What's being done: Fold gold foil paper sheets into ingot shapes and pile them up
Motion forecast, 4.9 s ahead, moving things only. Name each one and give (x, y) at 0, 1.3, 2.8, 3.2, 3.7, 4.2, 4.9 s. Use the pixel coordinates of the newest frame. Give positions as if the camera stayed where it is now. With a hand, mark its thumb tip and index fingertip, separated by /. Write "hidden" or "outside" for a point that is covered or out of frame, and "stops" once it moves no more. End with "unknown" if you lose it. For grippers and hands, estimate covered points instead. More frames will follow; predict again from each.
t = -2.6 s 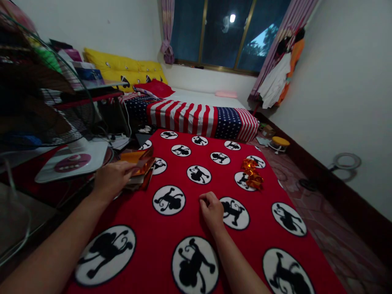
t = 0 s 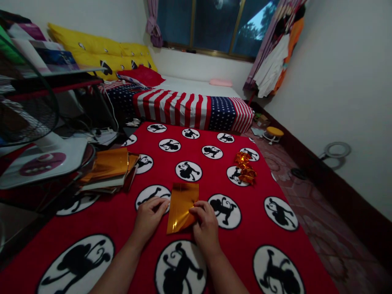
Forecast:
gold foil paper sheet: (183, 207) (184, 220) (187, 213) stops
left hand: (168, 202)/(170, 204) (162, 235)/(179, 228) (174, 206)/(171, 211) (172, 205)/(171, 211) (172, 206)/(171, 211) (173, 206)/(170, 211) (175, 206)/(172, 195)
right hand: (198, 220)/(189, 211) (199, 236)/(190, 229) (201, 209)/(201, 215) (202, 208)/(202, 214) (202, 207)/(202, 213) (202, 207)/(202, 211) (201, 206)/(201, 207)

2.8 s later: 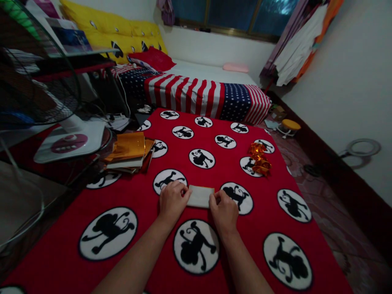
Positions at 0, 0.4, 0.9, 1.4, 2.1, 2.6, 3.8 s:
gold foil paper sheet: (201, 197) (201, 196) (201, 197) (201, 197) (201, 196) (200, 180) (201, 183)
left hand: (189, 189)/(186, 194) (187, 188)/(186, 194) (187, 189)/(186, 194) (188, 189)/(185, 194) (189, 189)/(187, 179) (196, 175)/(196, 176) (199, 179)/(198, 178)
right hand: (214, 195)/(214, 199) (215, 194)/(215, 199) (216, 193)/(215, 198) (215, 193)/(215, 196) (214, 192)/(215, 193) (211, 178)/(213, 179) (211, 177)/(211, 181)

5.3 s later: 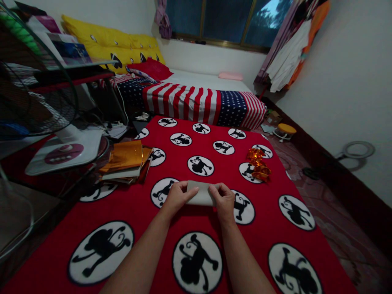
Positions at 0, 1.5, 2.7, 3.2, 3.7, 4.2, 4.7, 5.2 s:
gold foil paper sheet: (200, 194) (203, 184) (201, 185) (203, 181) (201, 182) (208, 182) stops
left hand: (199, 189)/(199, 188) (195, 184)/(195, 186) (193, 184)/(194, 186) (192, 185)/(190, 176) (202, 190)/(201, 194) (182, 178)/(184, 191) (201, 188)/(199, 195) (200, 188)/(196, 197)
right hand: (211, 186)/(213, 193) (202, 190)/(206, 189) (212, 187)/(210, 192) (206, 190)/(204, 199) (205, 191)/(205, 201) (211, 190)/(211, 199) (206, 192)/(205, 199) (218, 188)/(217, 199)

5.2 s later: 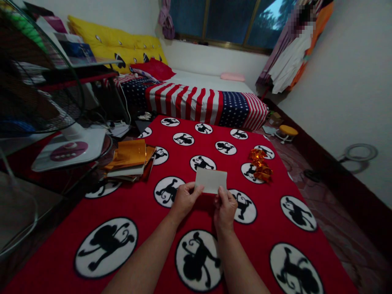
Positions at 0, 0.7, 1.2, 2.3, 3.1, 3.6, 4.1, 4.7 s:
gold foil paper sheet: (211, 181) (212, 181) (205, 185) (202, 194) stops
left hand: (203, 186)/(198, 195) (204, 187)/(199, 196) (199, 183)/(200, 181) (198, 184)/(198, 188) (196, 184)/(195, 191) (193, 184)/(190, 189) (193, 185)/(189, 190) (193, 187)/(188, 182)
right hand: (220, 187)/(220, 197) (212, 188)/(214, 197) (207, 192)/(210, 199) (216, 188)/(215, 193) (215, 188)/(214, 194) (212, 188)/(210, 193) (211, 189)/(211, 193) (211, 190)/(214, 188)

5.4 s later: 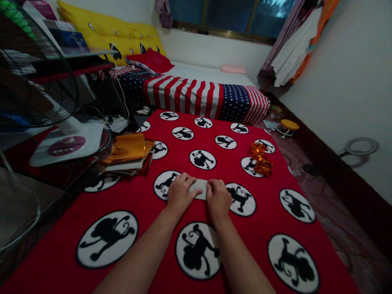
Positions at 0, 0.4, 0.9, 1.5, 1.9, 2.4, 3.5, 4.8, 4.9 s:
gold foil paper sheet: (200, 189) (200, 188) (199, 189) (200, 189) (201, 189) (202, 189) (201, 189) (205, 180) (205, 184)
left hand: (200, 189)/(196, 182) (199, 193)/(197, 182) (199, 192)/(197, 182) (200, 192)/(200, 183) (201, 193)/(200, 182) (200, 193)/(200, 182) (201, 193)/(200, 182) (193, 178)/(190, 168) (186, 174)/(183, 164)
right hand: (210, 184)/(209, 184) (208, 189)/(207, 184) (208, 190)/(206, 184) (208, 189)/(206, 184) (213, 185)/(214, 184) (211, 184)/(212, 187) (213, 182)/(211, 186) (218, 181)/(220, 187) (214, 184)/(216, 188)

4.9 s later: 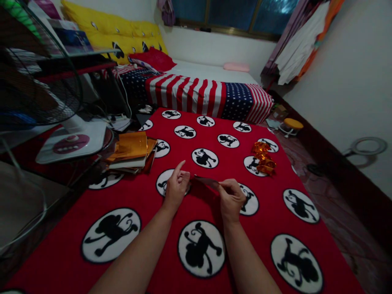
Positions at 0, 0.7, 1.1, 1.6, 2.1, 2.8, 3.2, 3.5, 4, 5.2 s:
gold foil paper sheet: (207, 182) (203, 180) (200, 177) (200, 177) (200, 176) (198, 180) (202, 173) (197, 186) stops
left hand: (188, 173)/(185, 162) (193, 175)/(192, 168) (195, 176)/(190, 164) (197, 178)/(191, 164) (192, 175)/(191, 164) (188, 179)/(190, 180) (180, 167)/(178, 162) (192, 179)/(190, 170) (193, 181)/(193, 176) (189, 189)/(189, 188)
right hand: (216, 182)/(219, 187) (211, 187)/(214, 189) (210, 187)/(214, 189) (211, 186)/(215, 188) (212, 185)/(213, 186) (224, 181)/(221, 186) (218, 185)/(219, 191) (219, 189)/(212, 190) (208, 193)/(203, 186) (206, 187)/(208, 189)

